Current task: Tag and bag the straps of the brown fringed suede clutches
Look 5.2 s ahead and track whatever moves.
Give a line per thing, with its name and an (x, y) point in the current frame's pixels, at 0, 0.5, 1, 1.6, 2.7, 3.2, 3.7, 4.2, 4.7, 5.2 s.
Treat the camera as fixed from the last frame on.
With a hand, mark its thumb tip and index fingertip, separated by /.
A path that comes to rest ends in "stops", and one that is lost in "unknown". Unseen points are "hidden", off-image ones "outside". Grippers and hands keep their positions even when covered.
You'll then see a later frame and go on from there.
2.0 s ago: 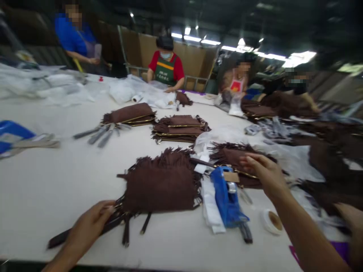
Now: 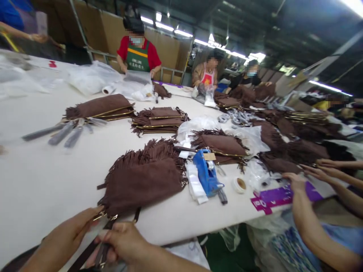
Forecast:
small clear plastic sleeve: hidden hidden (197, 190) (200, 194) (202, 198) (185, 213) (130, 255) outside outside outside
left hand: (93, 220)/(103, 211) (115, 224)/(122, 211) (179, 192)/(185, 187) (197, 192)/(203, 186) (196, 190)/(203, 187) (185, 216)/(184, 211) (129, 259)/(128, 261) outside outside outside
right hand: (98, 226)/(97, 240) (193, 202)/(192, 201) (203, 191)/(203, 194) (206, 190)/(203, 191) (215, 212)/(210, 215) (193, 204)/(193, 212) (136, 240)/(143, 248) (106, 239)/(114, 243) (90, 242)/(107, 243) (89, 242)/(105, 243)

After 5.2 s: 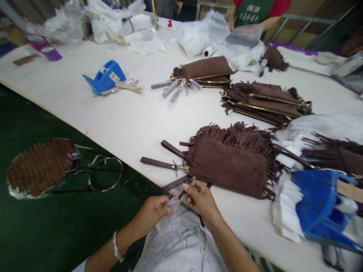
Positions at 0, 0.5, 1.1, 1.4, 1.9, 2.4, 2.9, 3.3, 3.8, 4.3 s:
small clear plastic sleeve: (171, 208) (180, 201) (183, 197) (186, 193) (191, 191) (193, 194) (189, 194) (192, 197) stops
left hand: (174, 210)/(170, 213) (183, 203)/(181, 205) (183, 192)/(184, 190) (186, 187)/(187, 184) (192, 183)/(193, 180) (191, 182)/(194, 180) (192, 179)/(194, 183) (196, 181)/(195, 186) (194, 177)/(192, 181) (192, 179)/(191, 182)
right hand: (184, 184)/(191, 192) (184, 185)/(190, 192) (194, 180)/(191, 183) (197, 180)/(192, 183) (200, 184)/(195, 181) (196, 185)/(192, 183) (197, 181)/(191, 185) (200, 183)/(196, 187) (197, 182)/(195, 190) (199, 182)/(195, 185)

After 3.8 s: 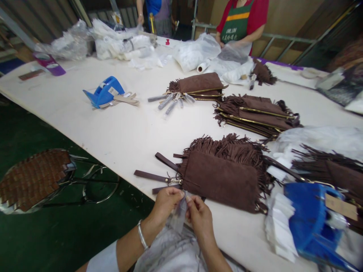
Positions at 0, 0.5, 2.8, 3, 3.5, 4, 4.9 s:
brown fringed suede clutch: (221, 180) (222, 180) (245, 178) (245, 178) (245, 178) (235, 179) (220, 180)
small clear plastic sleeve: (180, 212) (182, 213) hidden hidden hidden hidden (181, 202)
strip of clear tape: hidden hidden (355, 246) (359, 251) outside outside hidden
right hand: (188, 197)/(187, 205) (189, 197)/(187, 200) outside/(357, 270) outside outside outside (190, 198)/(181, 196)

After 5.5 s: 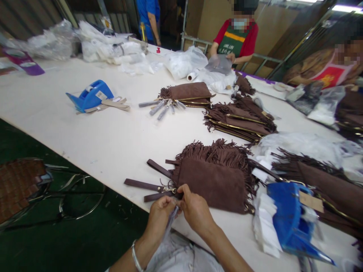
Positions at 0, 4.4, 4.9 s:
brown fringed suede clutch: (211, 183) (230, 181) (230, 181)
right hand: (184, 203)/(180, 193) (316, 227)/(300, 212) (314, 244)/(317, 216)

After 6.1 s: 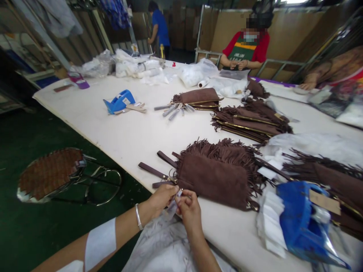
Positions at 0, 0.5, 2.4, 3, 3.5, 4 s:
brown fringed suede clutch: (213, 180) (212, 180) (204, 168) (205, 169) (206, 169) (209, 170)
small clear plastic sleeve: (174, 204) (177, 201) hidden hidden (173, 174) (164, 174)
long clear plastic sleeve: hidden hidden hidden (273, 171) (278, 168) (257, 185)
left hand: (182, 188)/(180, 196) (176, 199)/(175, 197) (179, 176)/(177, 177) unknown
right hand: (178, 198)/(183, 194) (183, 194)/(180, 197) (257, 184)/(257, 184) (277, 175)/(277, 178) (271, 181)/(269, 186) (235, 205)/(230, 207)

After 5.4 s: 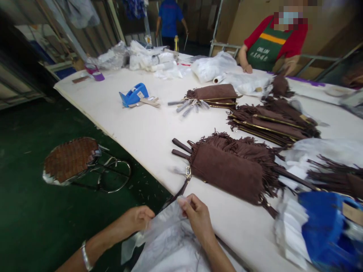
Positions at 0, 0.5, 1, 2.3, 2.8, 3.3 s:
long clear plastic sleeve: (157, 224) (172, 216) (171, 214) (162, 220) (153, 220) (155, 220)
left hand: (153, 227)/(152, 225) (156, 228)/(158, 226) (150, 225)/(145, 232) (166, 217)/(162, 216) (149, 215)/(149, 221) (152, 214)/(155, 218)
right hand: (183, 200)/(186, 210) (195, 194)/(193, 197) (201, 196)/(203, 203) (175, 210)/(177, 218) (174, 205)/(172, 200) (171, 200)/(171, 203)

